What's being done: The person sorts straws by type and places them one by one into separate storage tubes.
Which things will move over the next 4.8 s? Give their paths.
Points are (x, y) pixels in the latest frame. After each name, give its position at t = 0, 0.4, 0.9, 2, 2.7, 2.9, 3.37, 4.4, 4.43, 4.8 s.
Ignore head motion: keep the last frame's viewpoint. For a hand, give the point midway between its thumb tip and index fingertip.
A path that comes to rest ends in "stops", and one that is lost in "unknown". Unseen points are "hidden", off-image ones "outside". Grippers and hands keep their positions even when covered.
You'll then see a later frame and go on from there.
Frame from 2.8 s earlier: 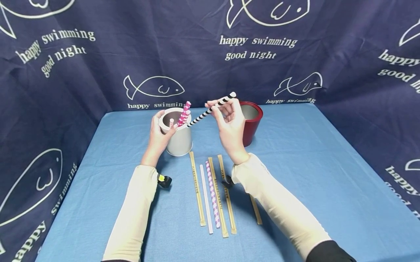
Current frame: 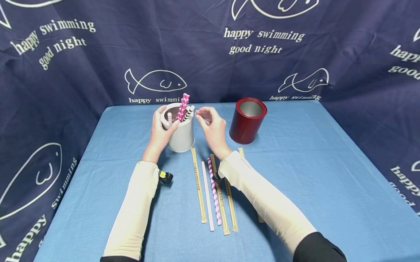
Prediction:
purple and white striped straw: (214, 191) (214, 191) (214, 191) (214, 191) (214, 191) (214, 191) (214, 191) (217, 185) (217, 184) (216, 178)
right hand: (200, 112) (204, 117) (207, 123) (211, 141) (212, 156) (213, 159) (215, 168) (215, 167) (216, 166) (214, 158)

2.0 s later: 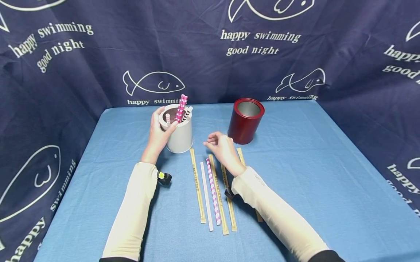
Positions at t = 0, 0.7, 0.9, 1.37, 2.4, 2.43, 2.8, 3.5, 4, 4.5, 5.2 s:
purple and white striped straw: (213, 191) (213, 191) (213, 191) (213, 192) (216, 185) (216, 184) (215, 178) (215, 174) (213, 165) (213, 157) (214, 142)
right hand: (210, 141) (211, 156) (212, 159) (214, 168) (214, 167) (214, 166) (213, 159) (212, 150) (211, 143) (215, 137) (222, 130)

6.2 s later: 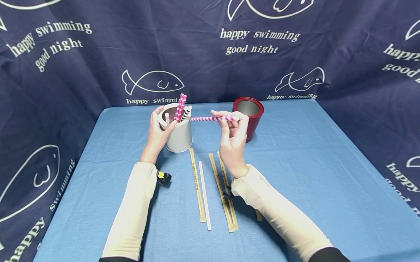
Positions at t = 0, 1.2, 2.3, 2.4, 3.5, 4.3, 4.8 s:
purple and white striped straw: (213, 119) (195, 113) (187, 114) (187, 114) (189, 110) stops
right hand: (228, 118) (207, 107) (194, 108) (194, 108) (202, 115) (205, 127) (204, 139)

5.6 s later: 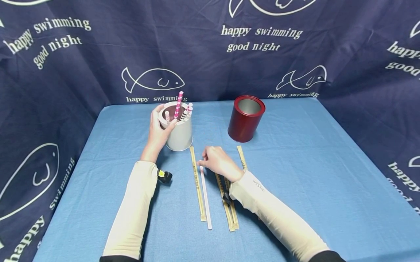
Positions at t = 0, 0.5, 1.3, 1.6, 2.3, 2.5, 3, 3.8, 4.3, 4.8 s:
pale pink straw: (205, 194) (205, 194) (207, 189) (207, 185) (205, 168) (205, 161) (204, 147) (204, 137) (214, 119) (213, 110)
right hand: (204, 162) (206, 177) (206, 176) (208, 169) (205, 152) (207, 147) (206, 138) (208, 129) (222, 115) (222, 109)

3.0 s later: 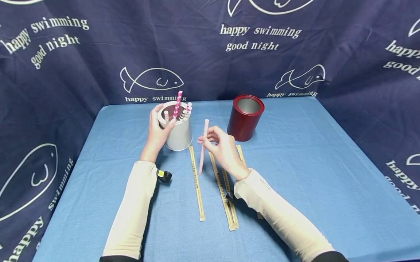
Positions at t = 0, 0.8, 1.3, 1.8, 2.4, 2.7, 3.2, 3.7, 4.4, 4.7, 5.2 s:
pale pink straw: (203, 147) (204, 137) (213, 118) (212, 110) (201, 107) (195, 107) (191, 108) (187, 109) stops
right hand: (205, 137) (207, 128) (221, 114) (221, 108) (208, 104) (201, 103) (193, 106) (191, 105) (196, 107) (201, 107) (214, 104)

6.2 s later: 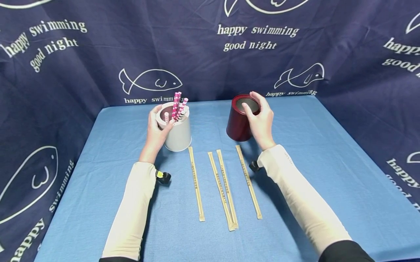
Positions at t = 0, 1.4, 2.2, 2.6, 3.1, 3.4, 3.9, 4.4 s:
left hand: (170, 113) (169, 112) (158, 115) (151, 122) (176, 145) (190, 160) (200, 169) (205, 167)

